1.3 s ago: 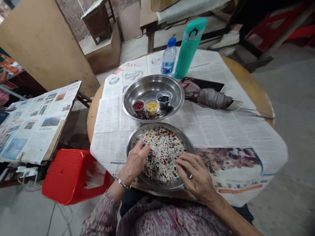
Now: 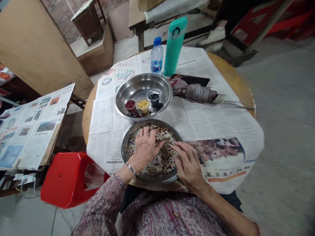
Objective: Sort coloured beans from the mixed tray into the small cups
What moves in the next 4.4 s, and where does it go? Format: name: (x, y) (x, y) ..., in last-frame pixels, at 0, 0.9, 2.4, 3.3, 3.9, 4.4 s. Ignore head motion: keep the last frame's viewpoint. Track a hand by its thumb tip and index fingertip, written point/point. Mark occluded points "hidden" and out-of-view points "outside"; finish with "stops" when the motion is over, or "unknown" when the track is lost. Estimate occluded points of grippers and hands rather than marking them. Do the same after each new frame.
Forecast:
left hand: (162, 141)/(157, 133) (147, 144)/(143, 136) (151, 165)/(158, 160) (138, 163)/(141, 163) (135, 164)/(138, 165) (137, 164)/(137, 167)
right hand: (177, 157)/(171, 145) (176, 154)/(175, 141) (175, 154)/(173, 141) (171, 156)/(168, 146) (134, 149)/(131, 144) (156, 149)/(152, 148)

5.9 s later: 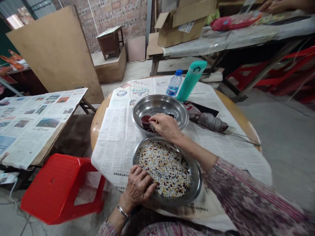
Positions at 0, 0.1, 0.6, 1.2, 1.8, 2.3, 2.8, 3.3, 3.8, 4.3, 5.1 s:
yellow bean: hidden hidden hidden hidden hidden hidden hidden (156, 171) (157, 119) (155, 121) hidden
left hand: (156, 184)/(153, 184) (156, 184)/(153, 184) (156, 184)/(152, 184) (162, 195)/(151, 174) (161, 191)/(152, 175) (161, 190)/(153, 177) (159, 186)/(153, 181) (156, 184)/(154, 182) stops
right hand: (151, 121)/(148, 122) (148, 119)/(146, 121) (147, 117)/(145, 119) (150, 184)/(150, 185) (154, 166)/(152, 166) (164, 164)/(159, 164) (159, 176)/(154, 176) (157, 168)/(160, 170) (159, 120)/(156, 120) (157, 120)/(155, 122) (165, 184)/(164, 186)

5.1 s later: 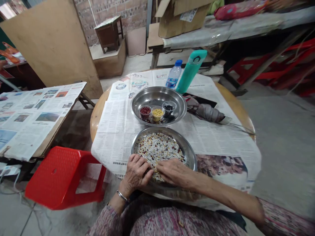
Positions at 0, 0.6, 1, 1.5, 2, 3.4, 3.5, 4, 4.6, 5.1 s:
black bean: hidden hidden hidden (155, 164) (165, 129) hidden hidden hidden hidden hidden
left hand: (153, 170)/(151, 169) (156, 175)/(149, 162) (155, 173)/(150, 163) (156, 173)/(150, 168) (156, 173)/(155, 165) (153, 172)/(148, 163) (153, 171)/(149, 163) (151, 166)/(152, 160) (162, 154)/(165, 153) (172, 154)/(175, 149)
right hand: (161, 171)/(161, 173) (143, 163)/(140, 159) (164, 144)/(160, 142) (158, 166)/(156, 168) (166, 129)/(164, 129) (149, 169)/(150, 171) (152, 156)/(151, 159) (160, 165)/(156, 165) (176, 151)/(166, 146) (184, 150)/(174, 144)

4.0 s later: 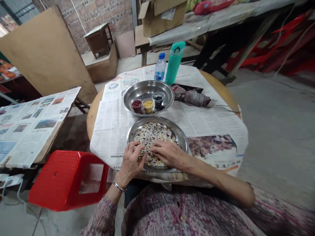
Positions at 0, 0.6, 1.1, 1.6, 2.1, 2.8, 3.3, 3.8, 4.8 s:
left hand: (145, 153)/(146, 148) (155, 142)/(158, 141) (165, 142)/(168, 136) (161, 161)/(162, 151) (155, 140)/(151, 130) (163, 133)/(160, 123) (160, 153)/(161, 155) (168, 148)/(170, 143) (162, 158)/(168, 156)
right hand: (154, 152)/(151, 153) (168, 138)/(159, 134) (174, 134)/(164, 131) (173, 135)/(165, 132) stops

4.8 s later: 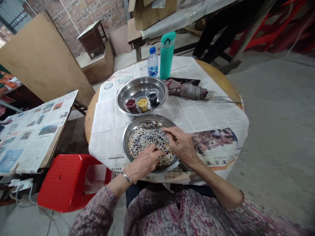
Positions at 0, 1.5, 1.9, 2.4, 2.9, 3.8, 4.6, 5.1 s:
left hand: (158, 158)/(164, 155) (163, 161)/(170, 161) (147, 136)/(152, 136) (167, 146)/(172, 142) (149, 153)/(151, 143) (163, 135)/(160, 124) (147, 146)/(144, 133) (166, 160)/(168, 158)

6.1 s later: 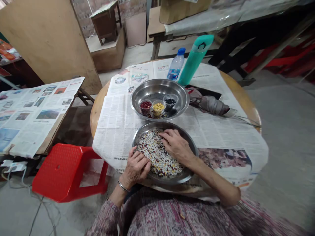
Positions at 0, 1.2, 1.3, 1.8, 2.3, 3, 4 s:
red bean: hidden hidden hidden hidden (162, 145) (144, 105) hidden
left hand: (150, 162)/(151, 164) (151, 164)/(149, 161) (152, 165)/(149, 161) (152, 165)/(150, 162) (152, 165)/(150, 162) (152, 165)/(149, 163) (154, 170)/(147, 154)
right hand: (162, 139)/(157, 135) (157, 170)/(152, 168) (151, 168)/(147, 167) (156, 155)/(152, 151) (164, 145)/(162, 147) (146, 105)/(143, 106) (148, 164)/(146, 163)

